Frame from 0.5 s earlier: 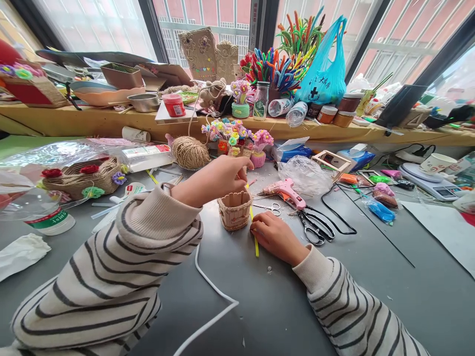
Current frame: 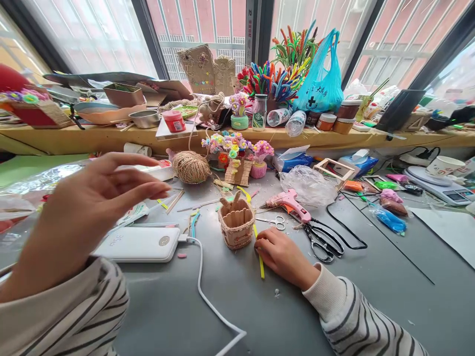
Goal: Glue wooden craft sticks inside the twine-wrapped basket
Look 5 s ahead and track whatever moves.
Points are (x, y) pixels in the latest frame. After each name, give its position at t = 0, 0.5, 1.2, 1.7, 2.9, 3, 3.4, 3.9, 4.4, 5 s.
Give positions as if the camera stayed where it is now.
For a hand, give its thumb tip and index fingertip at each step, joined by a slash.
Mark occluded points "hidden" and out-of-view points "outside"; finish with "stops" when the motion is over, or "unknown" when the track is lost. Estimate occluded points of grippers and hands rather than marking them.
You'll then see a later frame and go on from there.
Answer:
bundle of wooden craft sticks: (238, 171) (238, 171) (238, 171) (238, 171) (246, 172) (252, 170) (229, 165) (213, 173) (211, 178) (213, 179)
crumpled clear plastic bag: (310, 186) (310, 186) (307, 188) hidden (318, 190) stops
brown paper band: hidden hidden hidden hidden (249, 173) (257, 171) (231, 168) (221, 173) stops
right hand: (257, 250)/(257, 248) (256, 250)/(255, 251) (310, 197)/(309, 191) unknown

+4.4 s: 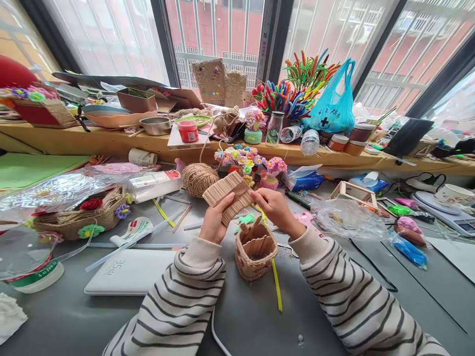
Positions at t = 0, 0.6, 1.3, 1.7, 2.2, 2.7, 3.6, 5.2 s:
brown paper band: (237, 192) (239, 193) hidden hidden (237, 188) (240, 190) (255, 186) (234, 200)
right hand: (247, 197)/(246, 192) (249, 202)/(249, 197) (235, 201)/(237, 195) (232, 205)/(232, 197) (237, 189)/(237, 186) (237, 188)/(237, 185) (266, 172)/(268, 166) (243, 206)/(243, 202)

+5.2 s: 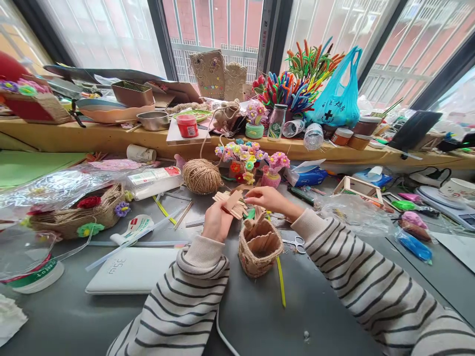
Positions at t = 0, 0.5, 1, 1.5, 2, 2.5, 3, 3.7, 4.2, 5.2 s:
twine-wrapped basket: (260, 247) (260, 247) (260, 247) (260, 247) (260, 247) (261, 258) (259, 255) (260, 260) (265, 261) (264, 264)
bundle of wooden craft sticks: hidden (237, 200) (253, 202) stops
single wooden craft stick: hidden hidden hidden hidden hidden (259, 197) (277, 238) (261, 247) stops
brown paper band: (236, 196) (236, 194) (228, 200) (238, 190) (225, 202) stops
right hand: (245, 202)/(245, 197) (236, 208)/(236, 202) (243, 200)/(244, 195) (245, 202)/(246, 195) (241, 206)/(241, 200) (252, 184)/(254, 183) (289, 230)/(278, 236) (264, 251)/(261, 255) (270, 245)/(266, 246) (270, 243)/(267, 246)

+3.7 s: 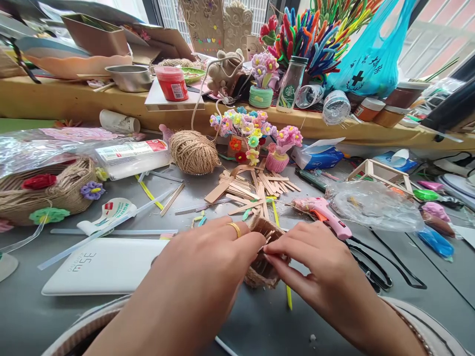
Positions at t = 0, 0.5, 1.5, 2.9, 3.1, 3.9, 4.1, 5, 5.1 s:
twine-wrapped basket: (262, 257) (268, 258) (267, 262) (274, 262) stops
left hand: (240, 253)/(256, 256) (242, 256)/(259, 251) (248, 253)/(261, 246) (261, 246)/(279, 230) (261, 246)/(277, 233) (264, 249)/(279, 231) (266, 246)/(279, 227) unknown
right hand: (270, 254)/(266, 260) (278, 246)/(274, 248) (278, 244)/(275, 249) (282, 235)/(278, 235) (281, 236)/(279, 238) (283, 238)/(278, 240) stops

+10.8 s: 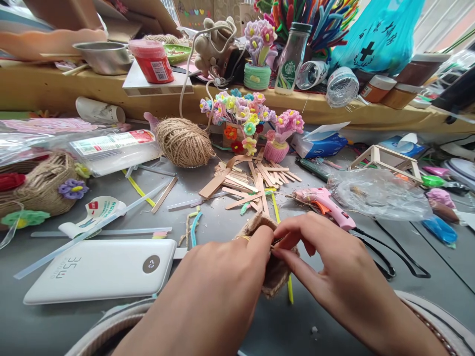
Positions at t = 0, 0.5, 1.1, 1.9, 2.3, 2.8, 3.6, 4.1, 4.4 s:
twine-wrapped basket: (272, 265) (272, 256) (273, 253) (271, 250) (271, 250) (272, 246) (275, 246) (272, 238) (270, 236)
left hand: (266, 260)/(269, 253) (255, 259)/(262, 257) (257, 256)/(280, 245) (257, 256)/(269, 255) (257, 259)/(270, 255) (256, 248)/(273, 243) (243, 256)/(273, 252) (246, 254)/(270, 262) (256, 252)/(275, 270)
right hand: (287, 245)/(277, 244) (287, 242)/(277, 227) (288, 243)/(279, 229) (286, 239)/(275, 225) (284, 239)/(275, 223) (288, 237)/(273, 224) (278, 176)/(280, 169) (274, 181)/(274, 173) (277, 181)/(277, 173)

